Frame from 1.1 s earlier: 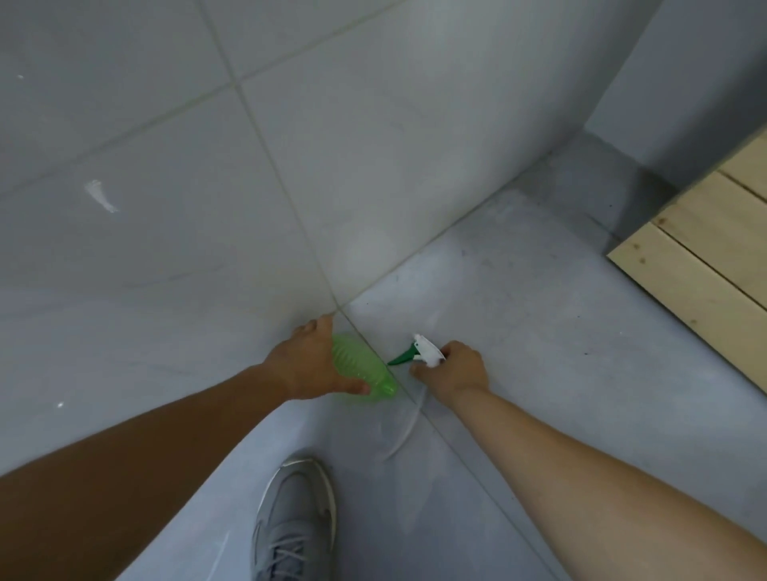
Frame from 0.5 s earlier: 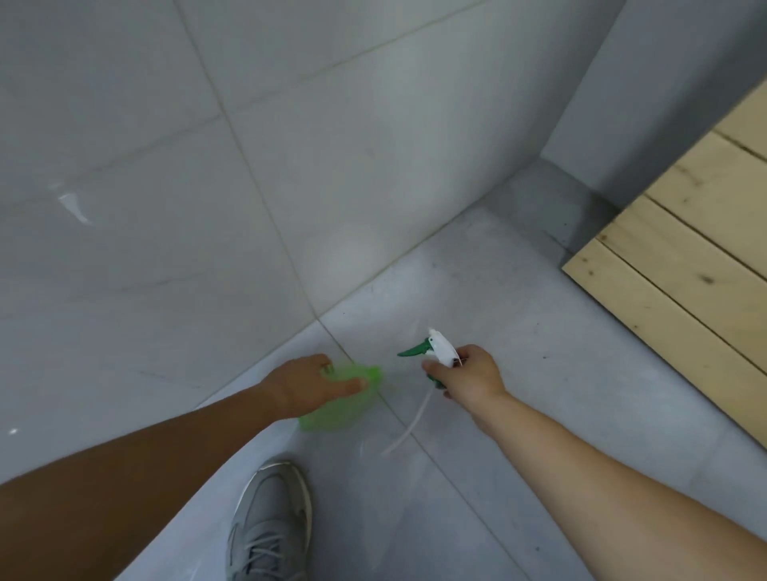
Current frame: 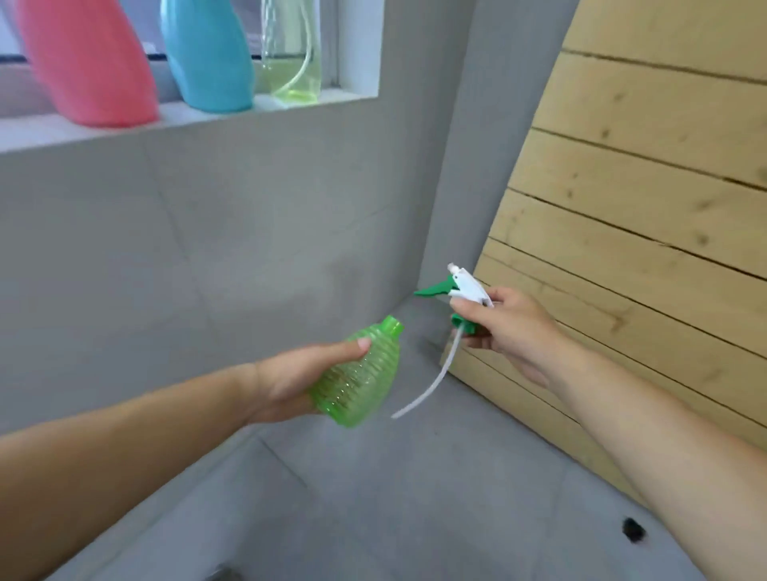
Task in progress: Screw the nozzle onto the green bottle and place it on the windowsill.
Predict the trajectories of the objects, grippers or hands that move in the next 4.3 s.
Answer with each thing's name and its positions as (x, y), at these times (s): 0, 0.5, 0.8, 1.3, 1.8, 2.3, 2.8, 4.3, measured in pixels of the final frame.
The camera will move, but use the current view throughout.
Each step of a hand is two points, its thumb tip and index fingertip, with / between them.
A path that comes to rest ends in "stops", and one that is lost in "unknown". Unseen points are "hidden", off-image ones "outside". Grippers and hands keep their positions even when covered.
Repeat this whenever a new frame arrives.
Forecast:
green ribbed plastic bottle: (358, 375) (387, 403) (409, 409) (418, 400) (427, 404) (427, 397) (426, 406) (385, 325)
white and green spray nozzle: (466, 290) (648, 211) (597, 229) (495, 274) (496, 276) (499, 272) (493, 281) (410, 182)
left hand: (371, 351)/(383, 369) (406, 393)/(401, 380) (433, 401)/(421, 379) (437, 371)/(427, 366) (451, 370)/(443, 369) (451, 363)/(437, 358) (452, 369)/(436, 367) (376, 287)/(386, 302)
right hand: (450, 302)/(458, 303) (629, 211)/(614, 223) (574, 241)/(576, 247) (474, 313)/(472, 287) (465, 310)/(465, 286) (462, 306)/(458, 290) (455, 308)/(454, 302) (409, 309)/(399, 279)

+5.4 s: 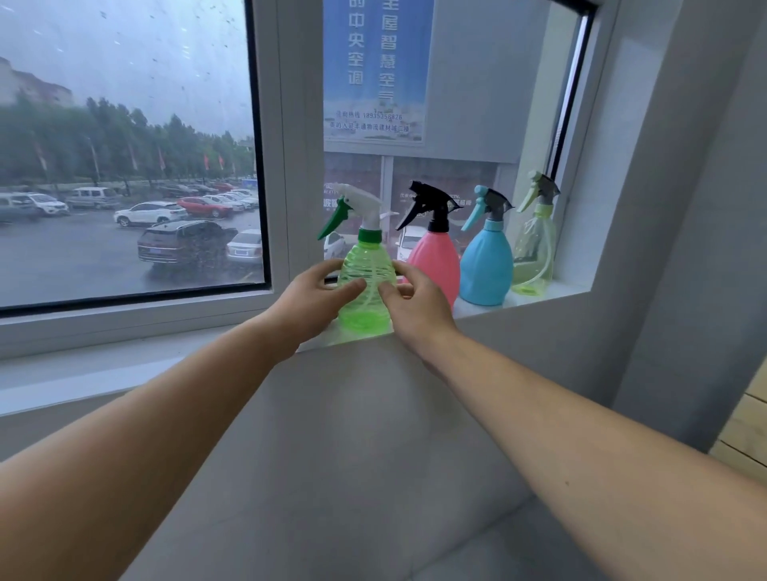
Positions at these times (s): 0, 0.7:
left hand: (362, 283)/(358, 273) (364, 273)/(338, 264)

